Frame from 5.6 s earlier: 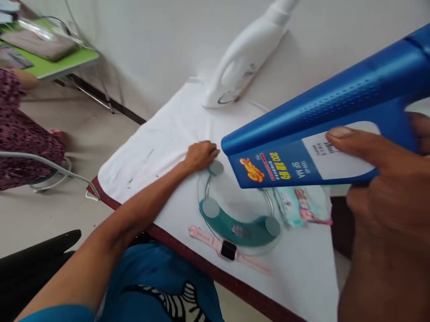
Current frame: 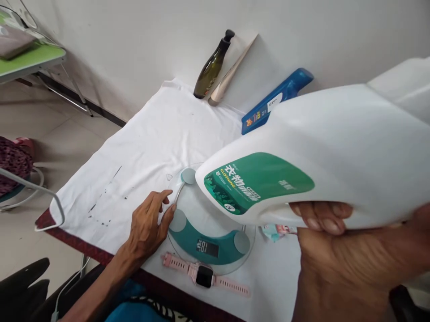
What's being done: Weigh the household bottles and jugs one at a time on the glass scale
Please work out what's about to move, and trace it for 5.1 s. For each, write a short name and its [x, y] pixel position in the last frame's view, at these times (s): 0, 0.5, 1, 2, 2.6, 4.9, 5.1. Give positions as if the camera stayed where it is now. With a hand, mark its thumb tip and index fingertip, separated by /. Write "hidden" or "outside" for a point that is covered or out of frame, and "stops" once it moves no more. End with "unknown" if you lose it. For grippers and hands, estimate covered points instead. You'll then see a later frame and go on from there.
white detergent jug with green label: hidden [317, 196] [321, 194] [321, 194] [316, 196] [291, 109] [291, 109]
beige conditioner tube: [232, 72] [232, 72] [232, 72] [232, 72] [232, 72] [239, 73] [257, 72]
left hand: [172, 204]/[175, 193] [174, 206]/[176, 196] [172, 207]/[173, 200] [176, 195]/[163, 185] [165, 187]/[155, 186] unknown

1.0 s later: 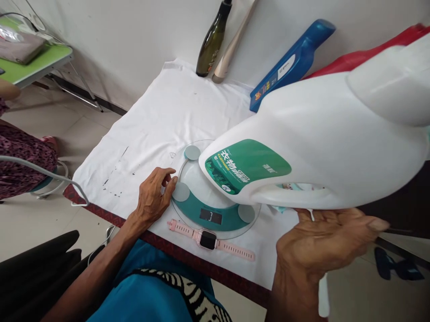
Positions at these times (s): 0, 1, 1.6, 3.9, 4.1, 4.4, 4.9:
white detergent jug with green label: [316, 143] [316, 143] [309, 141] [299, 69] stops
beige conditioner tube: [234, 43] [234, 43] [234, 43] [241, 40] [256, 30] [274, 122] [268, 149]
left hand: [174, 177]/[176, 172] [177, 166]/[167, 161] [168, 161]/[159, 163] unknown
right hand: [386, 214]/[310, 202] [286, 214]/[264, 196] [341, 196]/[312, 168] [249, 23]/[248, 33] [261, 18]/[265, 29] [259, 108]/[262, 124] [279, 179]/[270, 160]

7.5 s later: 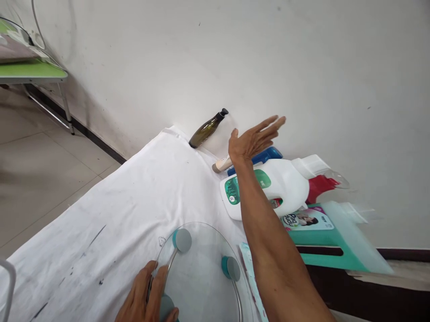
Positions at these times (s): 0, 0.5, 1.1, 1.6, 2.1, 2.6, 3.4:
dark olive pump bottle: [207, 130] [206, 129] [224, 151] [257, 297] [250, 301] [248, 292] [248, 292]
right hand: [232, 131]/[265, 117] [204, 123]/[214, 121] [218, 144]/[221, 146] [248, 317]/[252, 277] outside/[255, 283] outside outside

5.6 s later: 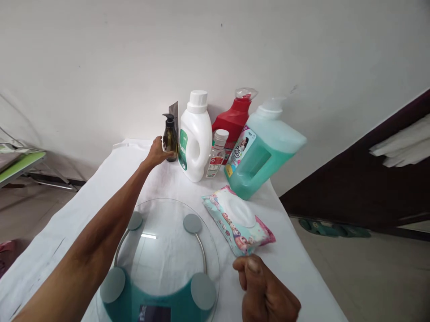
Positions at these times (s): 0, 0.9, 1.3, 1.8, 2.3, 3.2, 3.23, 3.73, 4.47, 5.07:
pack of wet wipes: [238, 219] [243, 225] [243, 206] [169, 234] [153, 243] [153, 243] [153, 243] [153, 243] [145, 200] [139, 142]
left hand: [174, 154]/[166, 141] [219, 229]/[239, 206] [229, 220]/[226, 197] [164, 252]/[149, 230] [129, 221]/[135, 207] [106, 215]/[124, 209] [107, 215]/[125, 210] [136, 245]/[138, 210] [143, 215]/[130, 200] [136, 149]/[129, 137]

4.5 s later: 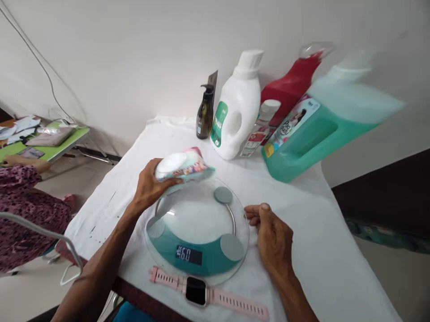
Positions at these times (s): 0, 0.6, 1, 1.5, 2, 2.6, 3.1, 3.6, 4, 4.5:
white detergent jug with green label: [236, 107] [236, 107] [236, 107] [236, 107] [238, 106] [225, 98] [188, 165] [205, 170] stops
pack of wet wipes: [183, 166] [170, 118] [171, 116] [163, 113] stops
left hand: [181, 178]/[169, 165] [168, 125]/[162, 112] [182, 124]/[180, 117] [225, 106]/[217, 114] [244, 103]/[232, 127] [200, 85]/[187, 121] [146, 153]/[146, 171] unknown

